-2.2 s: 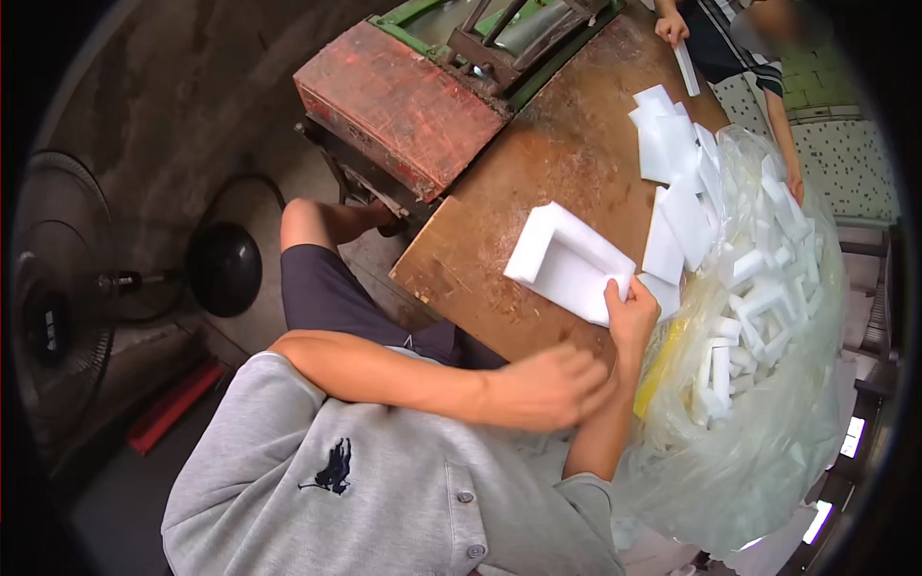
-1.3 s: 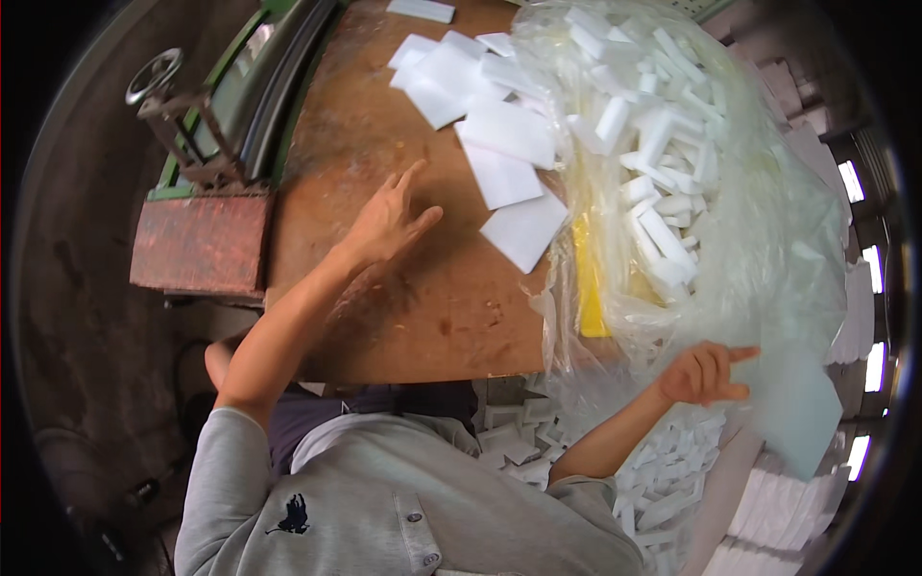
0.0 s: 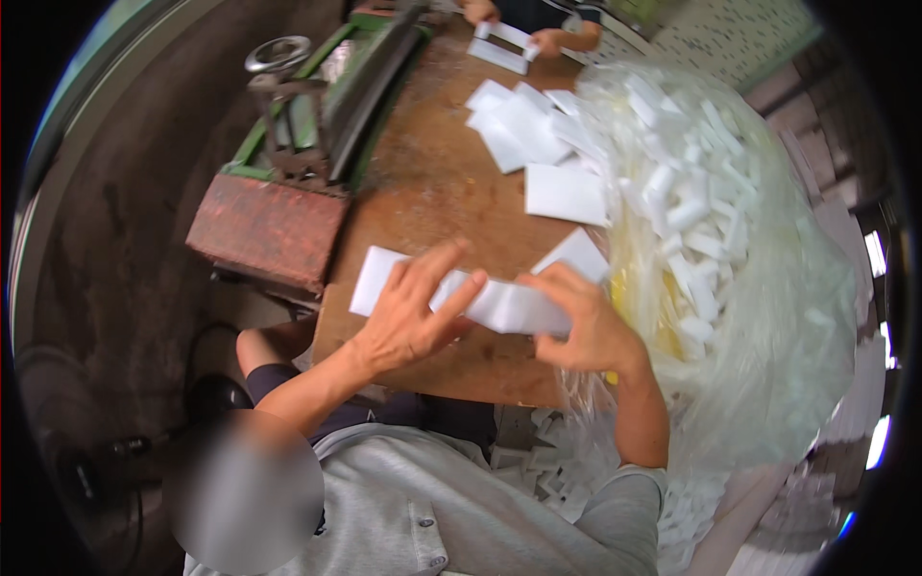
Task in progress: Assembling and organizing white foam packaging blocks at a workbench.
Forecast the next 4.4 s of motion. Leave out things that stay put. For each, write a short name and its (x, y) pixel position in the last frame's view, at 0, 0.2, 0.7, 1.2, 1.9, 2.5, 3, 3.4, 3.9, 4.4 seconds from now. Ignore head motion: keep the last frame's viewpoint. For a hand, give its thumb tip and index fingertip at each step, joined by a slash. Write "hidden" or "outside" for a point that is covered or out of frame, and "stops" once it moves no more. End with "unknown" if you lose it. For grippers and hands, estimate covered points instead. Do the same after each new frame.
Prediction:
white foam sheet: (386, 282) (386, 282) (386, 282) (386, 282) (386, 282) (386, 282) (386, 282) (405, 304) (457, 305) (471, 308)
U-shaped white foam piece: (504, 305) (435, 293) (208, 142) (284, 113) (455, 177) (430, 255) (433, 256) (427, 259) (470, 260) (499, 270)
left hand: (457, 317)/(474, 268) (397, 320)/(399, 274) (178, 175)/(162, 163) (259, 120)/(254, 106) (272, 174)/(277, 157) (383, 253)/(375, 225) (381, 255)/(375, 228) (380, 257)/(375, 231) (463, 341)/(465, 297) (474, 320)/(480, 262)
right hand: (546, 322)/(534, 272) (461, 333)/(451, 301) (442, 213)/(429, 202) (425, 183)/(422, 184) (494, 213)/(506, 223) (470, 287)/(486, 298) (469, 290)/(487, 300) (467, 294)/(483, 302) (511, 288)/(526, 291) (517, 286)/(529, 287)

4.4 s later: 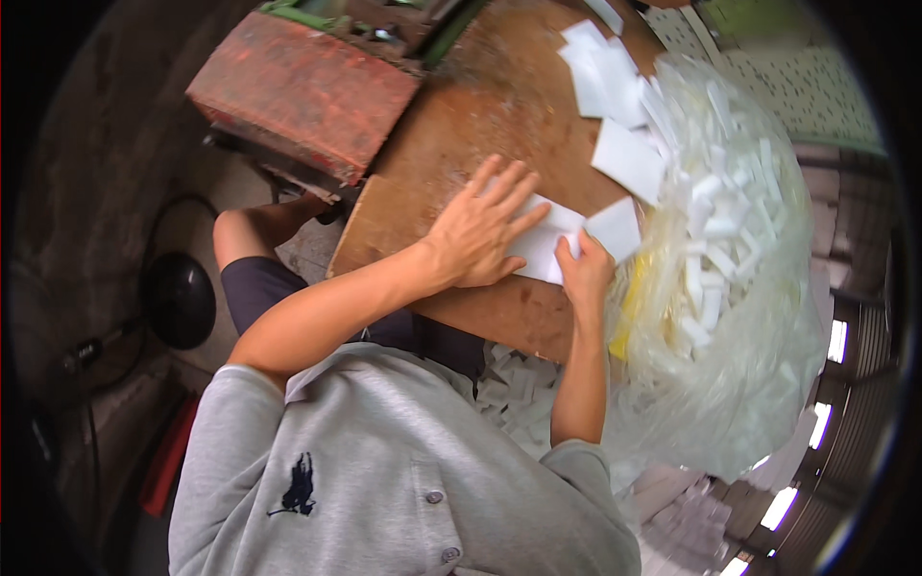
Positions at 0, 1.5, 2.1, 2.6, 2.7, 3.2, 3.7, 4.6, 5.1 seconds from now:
white foam sheet: (630, 160) (516, 215) (474, 202) (466, 209) (468, 212) stops
U-shaped white foam piece: hidden (651, 224) (274, 66) outside outside (447, 11) (527, 126) (506, 172) (500, 171)
left hand: (521, 260)/(550, 204) (472, 223)/(482, 153) (199, 122)/(194, 93) outside outside outside (403, 79)/(399, 62) (448, 166)/(440, 133) (442, 167)/(436, 143)
right hand: (561, 236)/(570, 241) (640, 291)/(662, 286) (463, 244)/(490, 185) (492, 192)/(511, 151) (500, 166)/(518, 129) (468, 40)/(483, 55) (563, 187)/(570, 182) (535, 222)/(545, 222) (525, 225)/(538, 232)

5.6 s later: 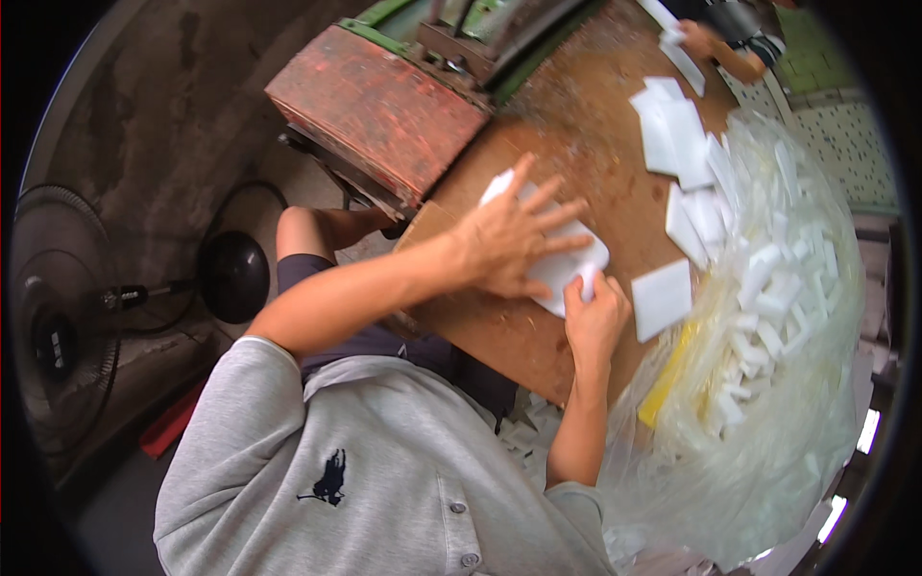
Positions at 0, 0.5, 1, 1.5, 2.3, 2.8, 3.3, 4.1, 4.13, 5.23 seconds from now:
white foam sheet: (555, 276) (548, 274) (736, 566) hidden hidden hidden hidden hidden hidden hidden
U-shaped white foam piece: (569, 235) (568, 230) (753, 559) hidden hidden hidden hidden hidden hidden hidden
white foam sheet: hidden hidden (679, 160) (663, 155) (528, 254) (527, 262) (563, 309) (528, 253) (530, 254) (533, 261)
U-shaped white foam piece: hidden hidden hidden (732, 412) (761, 395) (771, 413) (608, 265) outside outside (584, 90)
left hand: (546, 288)/(587, 232) (539, 300)/(586, 236) (624, 173)/(628, 109) (649, 155)/(638, 106) (481, 245)/(506, 205) (468, 272)/(492, 227) (539, 296)/(547, 224) outside outside outside
right hand: (576, 277)/(584, 282) (573, 275)/(580, 281) (701, 522)/(721, 496) (712, 401)/(736, 395) (757, 400)/(768, 399) (752, 425)/(768, 422) (636, 365)/(645, 329) (533, 262)/(547, 226) (541, 250)/(557, 215) (612, 131)/(618, 143)

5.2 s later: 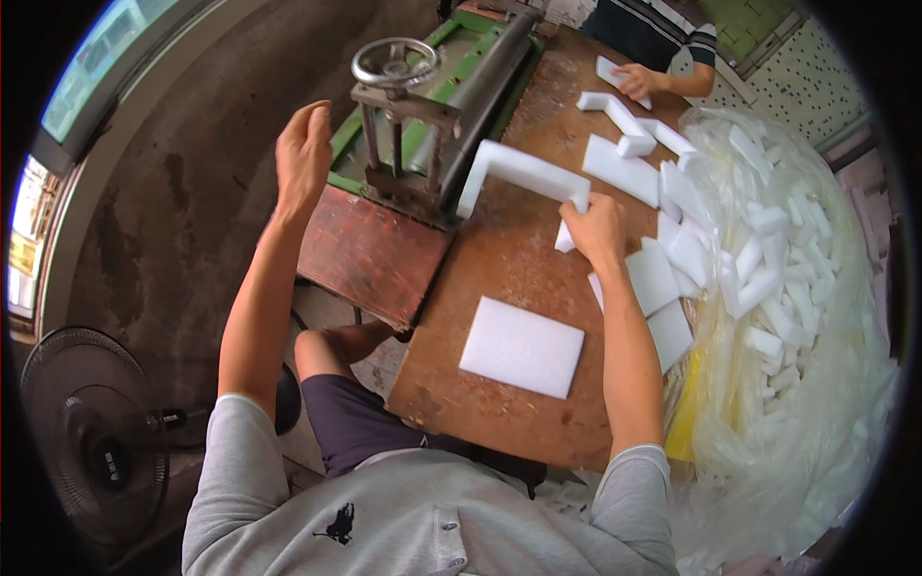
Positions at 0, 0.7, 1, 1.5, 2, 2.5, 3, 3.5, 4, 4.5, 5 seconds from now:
white foam sheet: (521, 347) (521, 347) (518, 346) (513, 346) (550, 353) (569, 374) hidden hidden hidden hidden hidden
U-shaped white foam piece: (530, 168) (550, 301) (542, 301) (534, 305) (564, 318) (582, 334) hidden hidden hidden hidden hidden
white foam sheet: (645, 279) (645, 279) (645, 279) (645, 279) (645, 279) (645, 279) (641, 284) (514, 338) (538, 371) (538, 371) (498, 338)
U-shaped white foam piece: hidden hidden hidden hidden hidden (737, 285) (737, 285) (727, 269) (603, 300) (334, 202) (341, 101)
left hand: (321, 107)/(331, 104) (502, 302)/(486, 278) (495, 300)/(472, 294) (487, 302)/(474, 291) (578, 440)/(603, 400) (555, 397)/(585, 339) (614, 319)/(622, 251) (450, 355)/(510, 302) (538, 345)/(517, 279) (282, 257)/(274, 244) (305, 125)/(305, 108)
right hand: (565, 201)/(576, 208) (583, 338)/(597, 343) (578, 335)/(591, 342) (568, 339)/(583, 348) (597, 353)/(610, 360) (598, 350)/(607, 346) (779, 538)/(809, 498) (706, 289)/(724, 268) (630, 369)/(622, 347) (503, 370)/(494, 312) (514, 342)/(512, 302)

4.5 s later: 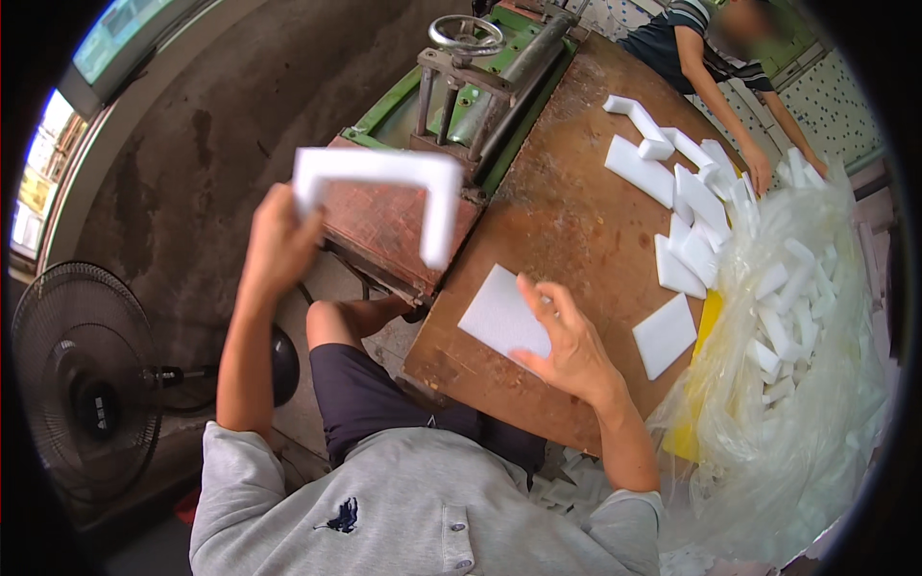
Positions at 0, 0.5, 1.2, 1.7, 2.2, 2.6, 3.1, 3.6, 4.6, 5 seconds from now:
white foam sheet: (507, 317) (519, 315) (527, 322) (527, 322) (527, 322) (519, 322) (520, 325) hidden hidden hidden
U-shaped white foam piece: (377, 164) (385, 77) (527, 142) (555, 275) (551, 284) (543, 282) (553, 291) hidden hidden hidden
U-shaped white foam piece: (689, 147) (689, 147) (689, 147) (689, 147) (689, 147) (689, 147) (689, 147) (689, 147) (643, 211) (597, 271)
U-shaped white foam piece: (643, 122) (643, 122) (643, 122) (643, 122) (643, 122) (643, 122) (643, 122) (643, 122) (615, 176) (647, 275)
white foam sheet: hidden hidden hidden hidden hidden hidden hidden (693, 190) (693, 190) (662, 320)
left hand: (317, 211)/(310, 198) (348, 94)/(349, 80) (401, 82)/(405, 92) (508, 265)/(492, 231) (509, 272)/(490, 258) (497, 272)/(490, 245) (507, 283)/(526, 254) (600, 164)/(581, 115) (602, 237)/(609, 218) (576, 331)/(583, 273)
right hand: (521, 346)/(520, 286) (534, 320)/(535, 281) (544, 163)/(556, 175) (591, 315)/(601, 322) (579, 322)/(594, 332) (572, 319)/(585, 326) (564, 319)/(572, 325) (737, 569)/(764, 537) (622, 397)/(664, 384) (624, 369)/(668, 366)

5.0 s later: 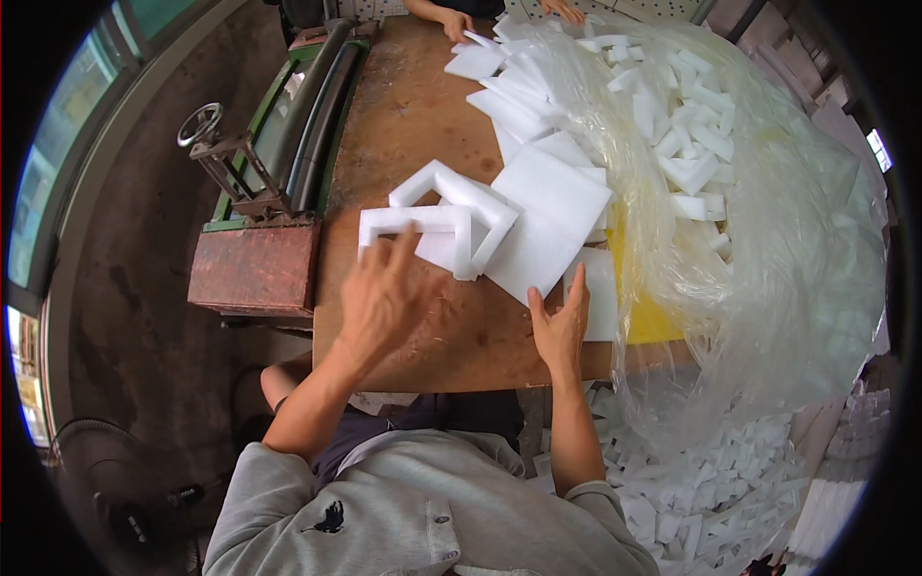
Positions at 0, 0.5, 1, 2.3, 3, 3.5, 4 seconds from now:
U-shaped white foam piece: (415, 219) (352, 264) (272, 301) (232, 164) (359, 142) (335, 282) (337, 294)
U-shaped white foam piece: (470, 193) (443, 217) stops
white foam sheet: (545, 223) (665, 238) (376, 329) stops
left hand: (436, 281)/(410, 228) (317, 306)/(298, 293) (255, 344)/(244, 330) (219, 179)/(217, 182) (209, 192)/(215, 187) (314, 298)/(304, 280) (317, 305)/(308, 300)
right hand: (527, 289)/(577, 262) (664, 264)/(685, 244) (418, 285)/(421, 251) (339, 173)/(349, 169) (409, 154)/(424, 153) (411, 288)/(422, 282) (407, 295)/(426, 296)

